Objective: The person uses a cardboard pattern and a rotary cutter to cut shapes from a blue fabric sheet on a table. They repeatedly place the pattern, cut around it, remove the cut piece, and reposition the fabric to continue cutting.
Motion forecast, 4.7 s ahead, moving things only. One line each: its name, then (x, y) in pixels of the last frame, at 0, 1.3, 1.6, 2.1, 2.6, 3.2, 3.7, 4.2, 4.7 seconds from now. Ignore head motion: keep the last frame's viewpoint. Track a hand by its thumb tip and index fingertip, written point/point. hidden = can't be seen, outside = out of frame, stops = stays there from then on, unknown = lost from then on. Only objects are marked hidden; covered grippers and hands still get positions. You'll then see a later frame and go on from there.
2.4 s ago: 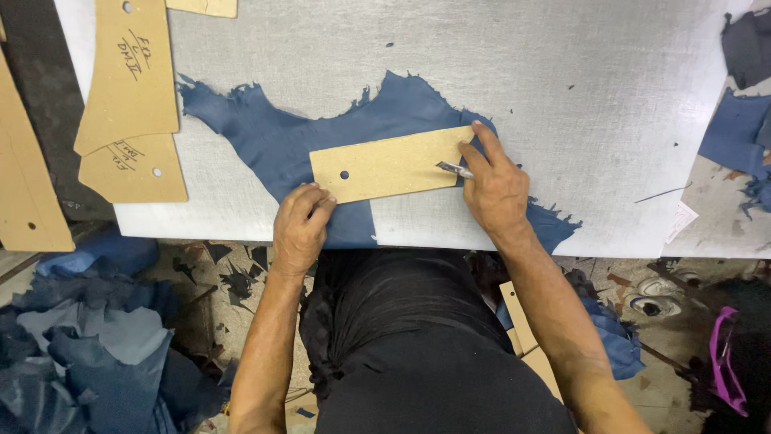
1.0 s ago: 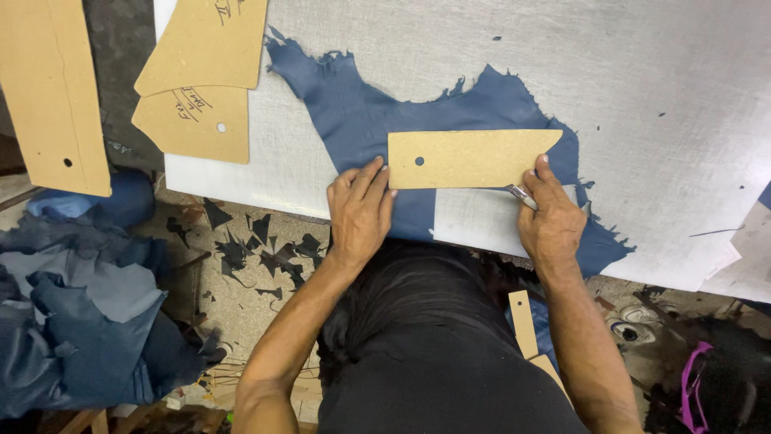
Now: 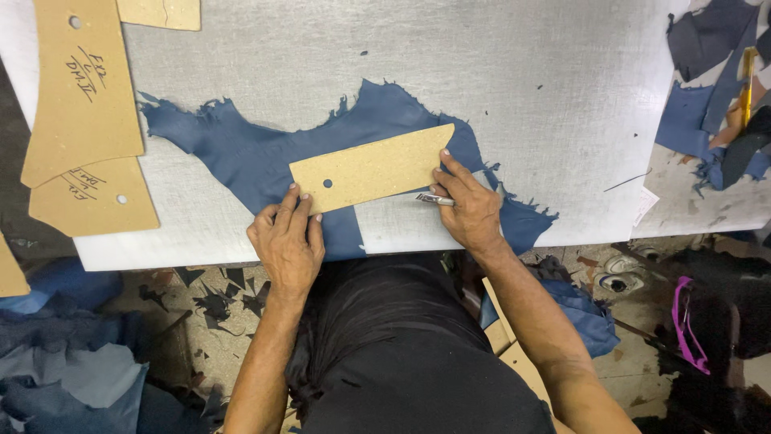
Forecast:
long cardboard pattern: (371, 169) (358, 196) (358, 196) (352, 190) (349, 193) (341, 193) (337, 196) (327, 183) (326, 177)
metal cutter knife: (435, 199) (473, 154) (458, 171) (455, 176) (436, 201) (366, 216) (305, 229) (282, 232) (341, 216)
ragged blue fabric offcut: hidden hidden hidden hidden hidden (508, 207) (536, 224) stops
left hand: (316, 219)/(304, 198) (378, 247)/(371, 207) (404, 209)/(421, 170) (386, 202)/(435, 153) (380, 207)/(434, 157) (350, 189)/(372, 178) (334, 167)/(352, 172) (325, 166)/(349, 163) (295, 196)/(356, 167)
right hand: (434, 189)/(438, 172) (501, 156)/(479, 145) (459, 188)/(462, 172) (455, 190)/(459, 175) (429, 220)/(435, 208) (553, 209)/(548, 206) (305, 247)/(307, 234) (279, 239)/(280, 230) (315, 237)/(296, 218)

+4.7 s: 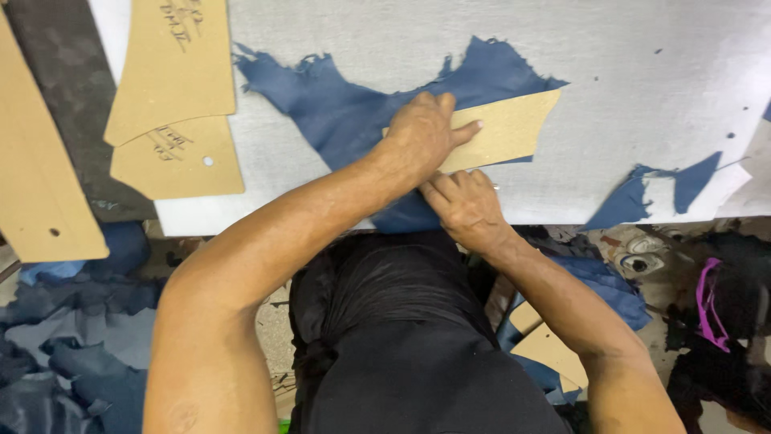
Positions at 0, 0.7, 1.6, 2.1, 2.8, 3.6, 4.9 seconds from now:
blue fabric sheet: (367, 118) (367, 118) (367, 118) (367, 118) (367, 118) (372, 123) (484, 103)
long cardboard pattern: (482, 133) (538, 11) outside outside hidden hidden hidden
metal cutter knife: (463, 177) (547, 157) outside outside (620, 179) (439, 192) (678, 83)
long blue fabric piece: hidden (467, 120) outside outside hidden hidden hidden
ragged blue fabric offcut: (651, 189) (651, 189) (651, 189) (651, 189) (611, 180) hidden hidden
left hand: (407, 153)/(475, 125) (399, 67)/(424, 48) outside outside (379, 96)/(366, 69) (359, 180)/(357, 175) (278, 92)/(244, 60)
right hand: (434, 198)/(417, 177) (532, 159)/(550, 147) outside outside (604, 193)/(625, 189) (421, 201)/(419, 163) (646, 86)/(667, 97)

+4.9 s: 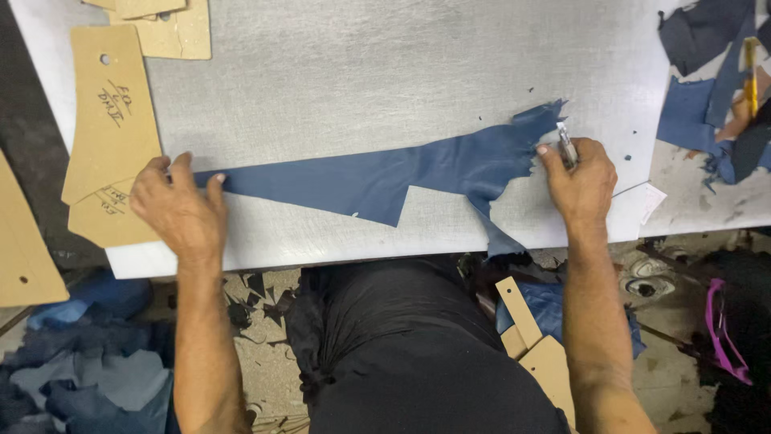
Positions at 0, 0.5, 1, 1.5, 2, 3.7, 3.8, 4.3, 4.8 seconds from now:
blue fabric sheet: (410, 171) (437, 160) (416, 154) (442, 163) stops
metal cutter knife: (566, 146) (563, 149) (582, 143) (424, 211) (421, 223) (418, 228) (420, 228) (425, 237) (391, 253)
small notched cardboard pattern: hidden hidden hidden hidden hidden hidden outside (364, 169) (357, 186)
left hand: (222, 179)/(190, 159) (432, 219)/(411, 159) (285, 198)/(235, 158) (142, 68)/(70, 18) outside unknown
right hand: (539, 150)/(562, 157) (551, 146)/(563, 156) (579, 149)/(582, 154) (419, 201)/(426, 204) (417, 205)/(427, 213) (421, 209)/(429, 218) (424, 210)/(432, 220) (425, 225)/(430, 214) (391, 245)/(398, 214)

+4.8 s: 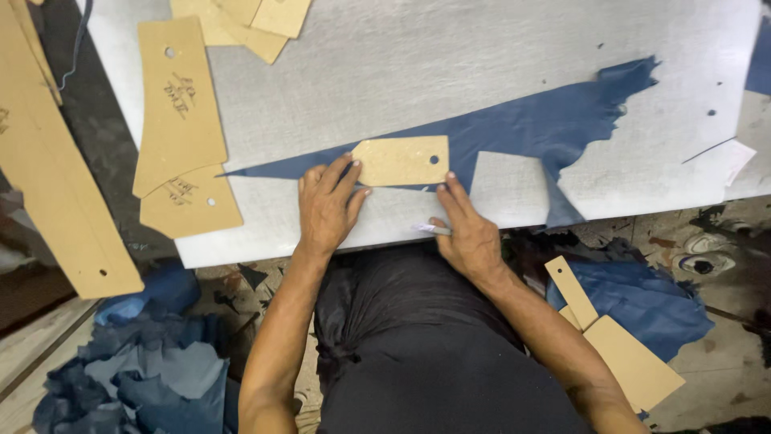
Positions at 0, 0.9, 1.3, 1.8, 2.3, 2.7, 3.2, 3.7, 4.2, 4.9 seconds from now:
metal cutter knife: (436, 229) (482, 212) (400, 151) (380, 155) (403, 150) (487, 167) (479, 197) (441, 253) (407, 249) (359, 244)
small notched cardboard pattern: (401, 160) (409, 168) (416, 177) (422, 177) (414, 178) (422, 187) (422, 194) (430, 205) (441, 200) (441, 202)
left hand: (368, 190)/(357, 161) (399, 216)/(389, 191) (461, 248)/(439, 187) (460, 245)/(443, 185) (460, 248)/(448, 191) (455, 243)/(450, 198) (416, 216)/(453, 184) (430, 192)/(451, 195) (403, 189)/(462, 194) (420, 187)/(454, 189)
right hand: (435, 222)/(442, 189) (478, 215)/(490, 178) (430, 149)/(414, 143) (408, 152)/(388, 146) (431, 159)/(416, 146) (516, 174)/(496, 157) (477, 208)/(482, 194) (441, 267)/(449, 254) (382, 228)/(382, 217) (356, 255)/(363, 243)

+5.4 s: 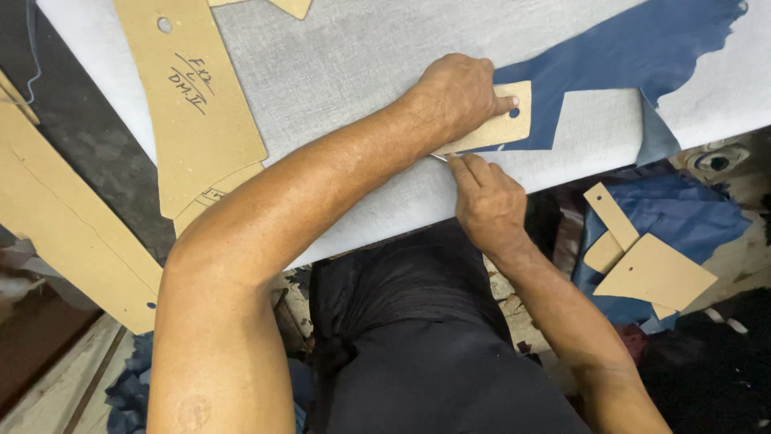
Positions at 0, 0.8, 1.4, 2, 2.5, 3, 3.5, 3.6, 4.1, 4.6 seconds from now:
blue fabric sheet: (572, 70) (572, 70) (572, 70) (632, 47) (652, 60) stops
metal cutter knife: (442, 158) (548, 124) (723, 52) outside (746, 129) (668, 215) (724, 105) (728, 78) (686, 13) (554, 11)
small notched cardboard pattern: (488, 123) (483, 110) outside outside outside outside (589, 33) (590, 30) (572, 43) (546, 48)
left hand: (458, 119)/(511, 110) (432, 115)/(492, 102) outside (631, 148)/(653, 86) outside outside (615, 121)/(578, 49) (624, 128)/(584, 57) (643, 127)/(594, 59) (637, 123)/(592, 59)
right hand: (466, 180)/(456, 161) (576, 126)/(562, 112) (713, 41)/(725, 32) outside (734, 110)/(746, 107) (658, 198)/(668, 198) (707, 98)/(725, 83) (711, 86)/(732, 63) (703, 23)/(701, 4) (593, 17)/outside

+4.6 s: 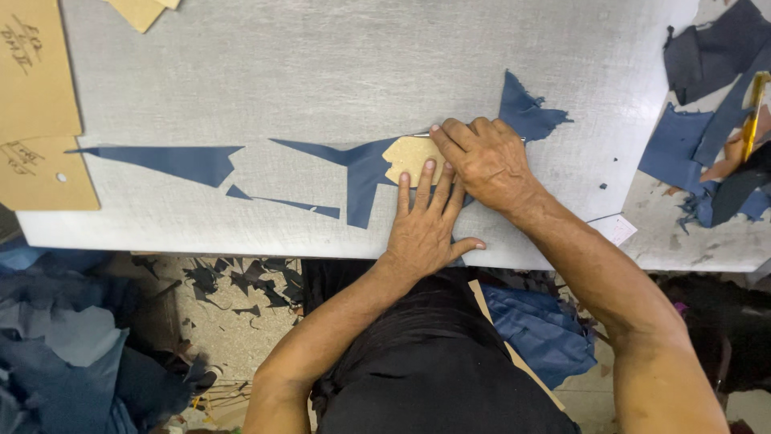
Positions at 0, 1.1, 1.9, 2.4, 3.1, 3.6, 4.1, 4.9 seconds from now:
metal cutter knife: (424, 134) (511, 243) (408, 209) (416, 202) (428, 192) (441, 197) (532, 156) (541, 145)
small notched cardboard pattern: (422, 160) (474, 186) (479, 184) (490, 178) (484, 175) (480, 169) (465, 141) outside
small ragged blue fabric scrap: hidden (544, 128) (544, 128) (544, 128) (544, 128) (544, 128) (544, 128) (578, 88)
left hand: (485, 249)/(460, 181) (465, 173)/(496, 169) (471, 160)/(504, 163) (428, 175)/(510, 164) (434, 154)/(508, 161) (428, 162)/(502, 153) (411, 146)/(479, 136) outside
right hand: (457, 148)/(441, 130) (509, 250)/(518, 236) (402, 216)/(412, 207) (456, 220)/(452, 196) (442, 213)/(438, 197) (466, 216)/(459, 196) (556, 167)/(543, 148) (547, 130)/(557, 135)

